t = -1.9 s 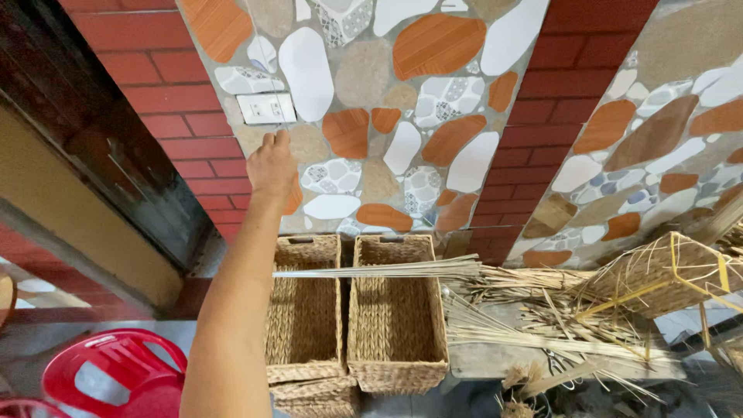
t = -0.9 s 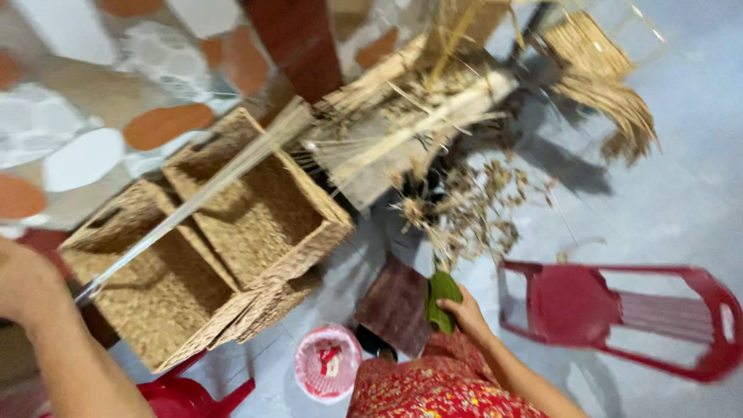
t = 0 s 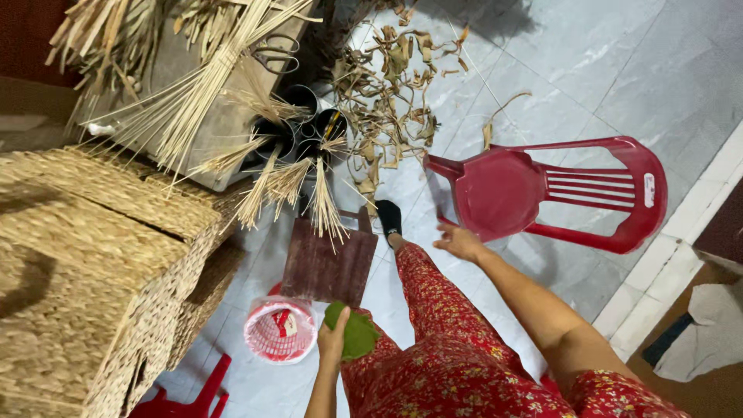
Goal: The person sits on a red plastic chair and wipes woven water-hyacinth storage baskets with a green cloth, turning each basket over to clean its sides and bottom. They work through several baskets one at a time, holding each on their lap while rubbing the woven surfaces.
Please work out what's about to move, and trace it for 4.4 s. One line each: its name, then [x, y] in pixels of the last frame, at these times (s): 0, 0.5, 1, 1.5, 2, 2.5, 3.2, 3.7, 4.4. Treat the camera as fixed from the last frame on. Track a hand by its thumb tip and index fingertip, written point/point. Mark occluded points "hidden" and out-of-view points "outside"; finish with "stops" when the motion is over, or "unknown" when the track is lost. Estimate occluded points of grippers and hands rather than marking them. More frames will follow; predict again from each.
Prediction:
green cloth: [352, 332] [346, 325] [325, 315] [317, 332] [307, 328] [315, 313] [315, 315] [342, 313] [319, 255]
red plastic chair: [505, 193] [506, 192] [510, 197] [487, 266] hidden hidden hidden hidden hidden
left hand: [350, 294]/[345, 296] [349, 295]/[336, 296] [343, 309]/[326, 300] [328, 316]/[307, 310] [328, 315]/[309, 312] [325, 302]/[307, 301] [316, 306]/[295, 308] [327, 307]/[311, 295] outside
right hand: [421, 242]/[429, 219] [435, 193]/[457, 155] [445, 185]/[446, 160] [445, 262]/[448, 261] [439, 252]/[441, 251] [427, 227]/[428, 226] [421, 185]/[415, 178] [345, 325]/[319, 312] [310, 263]/[295, 242]

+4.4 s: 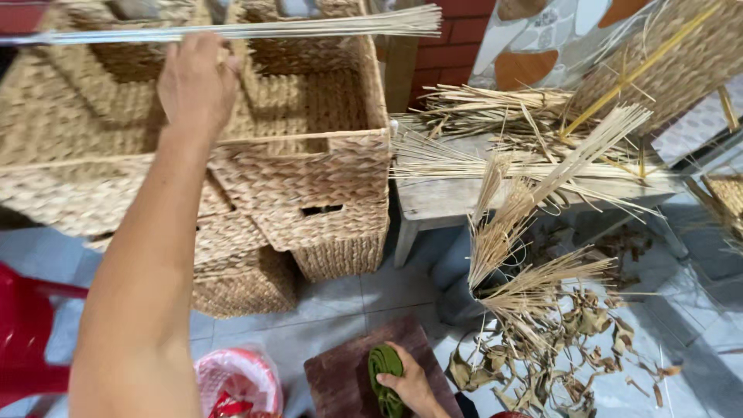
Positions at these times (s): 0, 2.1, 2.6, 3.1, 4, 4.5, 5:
green cloth: [387, 377] [381, 373] [378, 371] [375, 366] [382, 380] [386, 380] [392, 394]
woven water-hyacinth basket: [302, 116] [302, 116] [302, 116] [302, 116] [281, 112] hidden hidden
long thin stick broom: [215, 31] hidden [454, 81] [498, 54] [507, 130] stops

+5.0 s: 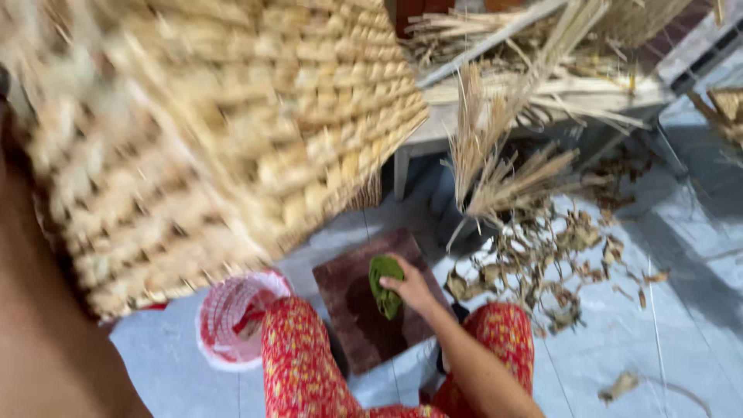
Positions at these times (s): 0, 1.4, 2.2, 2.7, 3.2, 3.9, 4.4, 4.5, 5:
green cloth: [385, 286] [439, 348] [405, 297] [354, 278] [401, 357] [524, 364] outside outside [369, 412]
woven water-hyacinth basket: hidden [300, 311] [154, 352] [156, 367] [260, 346] [386, 376] [395, 371] [395, 369] [401, 364]
small dark wooden stool: [377, 300] [377, 300] [371, 263] [385, 288] [416, 292] hidden hidden hidden hidden
right hand: [372, 274]/[376, 245] [450, 321]/[443, 321] [396, 277]/[402, 265] [358, 291]/[356, 275] [345, 352]/[348, 331] [531, 367]/[522, 327] outside outside outside

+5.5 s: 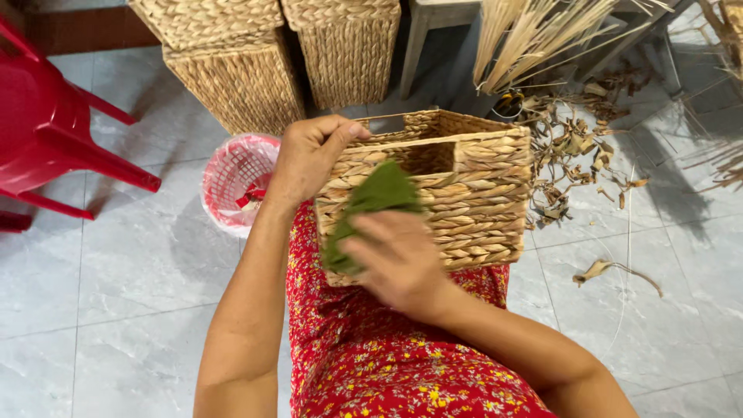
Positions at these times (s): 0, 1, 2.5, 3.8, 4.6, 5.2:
green cloth: [371, 216] [339, 213] [406, 224] [380, 241] [340, 229] [472, 208]
left hand: [355, 127]/[362, 133] [352, 127]/[361, 132] [367, 153]/[368, 148] [366, 149]/[368, 148] [356, 148]/[356, 150] [362, 150]/[364, 151]
right hand: [362, 263]/[356, 239] [342, 260]/[324, 233] [396, 272]/[390, 248] [392, 289]/[377, 270] [340, 283]/[323, 256] [448, 249]/[459, 220]

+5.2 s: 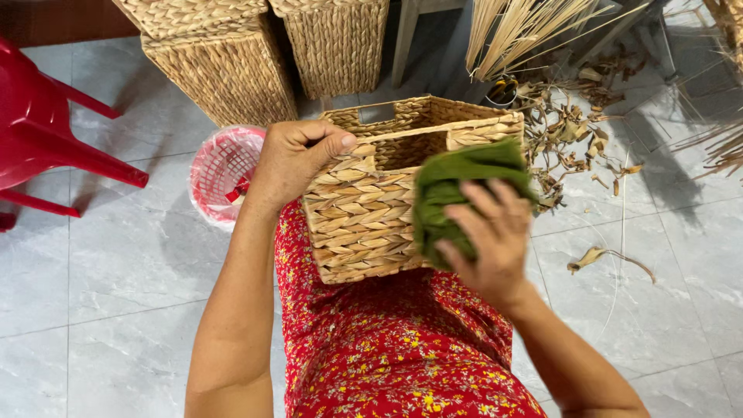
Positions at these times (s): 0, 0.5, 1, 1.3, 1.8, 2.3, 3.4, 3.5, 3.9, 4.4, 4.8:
green cloth: [464, 200] [375, 220] [423, 225] [326, 261] [490, 208] [339, 229] [485, 166] [505, 174] [326, 230] [490, 199] [346, 246]
left hand: [350, 141]/[353, 142] [349, 144]/[351, 146] [350, 143]/[353, 144] [348, 142]/[350, 144] [359, 144]/[359, 145] [344, 141]/[344, 148] [351, 138]/[350, 152] [354, 138]/[353, 150] [344, 130]/[347, 141] [347, 135]/[353, 142] [340, 127]/[346, 130]
right hand: [440, 242]/[451, 211] [379, 258]/[369, 248] [408, 260]/[406, 253] [337, 313]/[318, 299] [481, 233]/[479, 215] [331, 282]/[315, 262] [462, 194]/[465, 172] [485, 191]/[489, 169] [319, 276]/[308, 258] [467, 230]/[463, 211] [348, 299]/[331, 283]

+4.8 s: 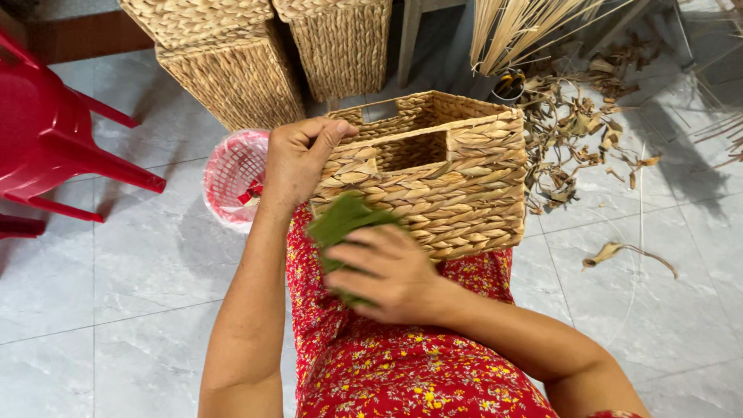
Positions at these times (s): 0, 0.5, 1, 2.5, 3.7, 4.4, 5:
green cloth: [352, 242] [464, 216] [355, 247] [380, 228] [377, 226] [479, 185] [347, 224]
woven water-hyacinth basket: [420, 182] [424, 187] [423, 184] [440, 175] [442, 181] [447, 166] [445, 157]
left hand: [343, 125]/[350, 128] [349, 128]/[357, 129] [340, 121]/[350, 123] [345, 136]/[357, 132] [341, 132]/[354, 130] [364, 120]/[375, 119] [340, 103]/[354, 107]
right hand: [355, 293]/[336, 277] [452, 254]/[443, 243] [354, 301]/[340, 282] [377, 269]/[364, 252] [372, 265]/[359, 247] [468, 216]/[472, 199] [349, 267]/[329, 244]

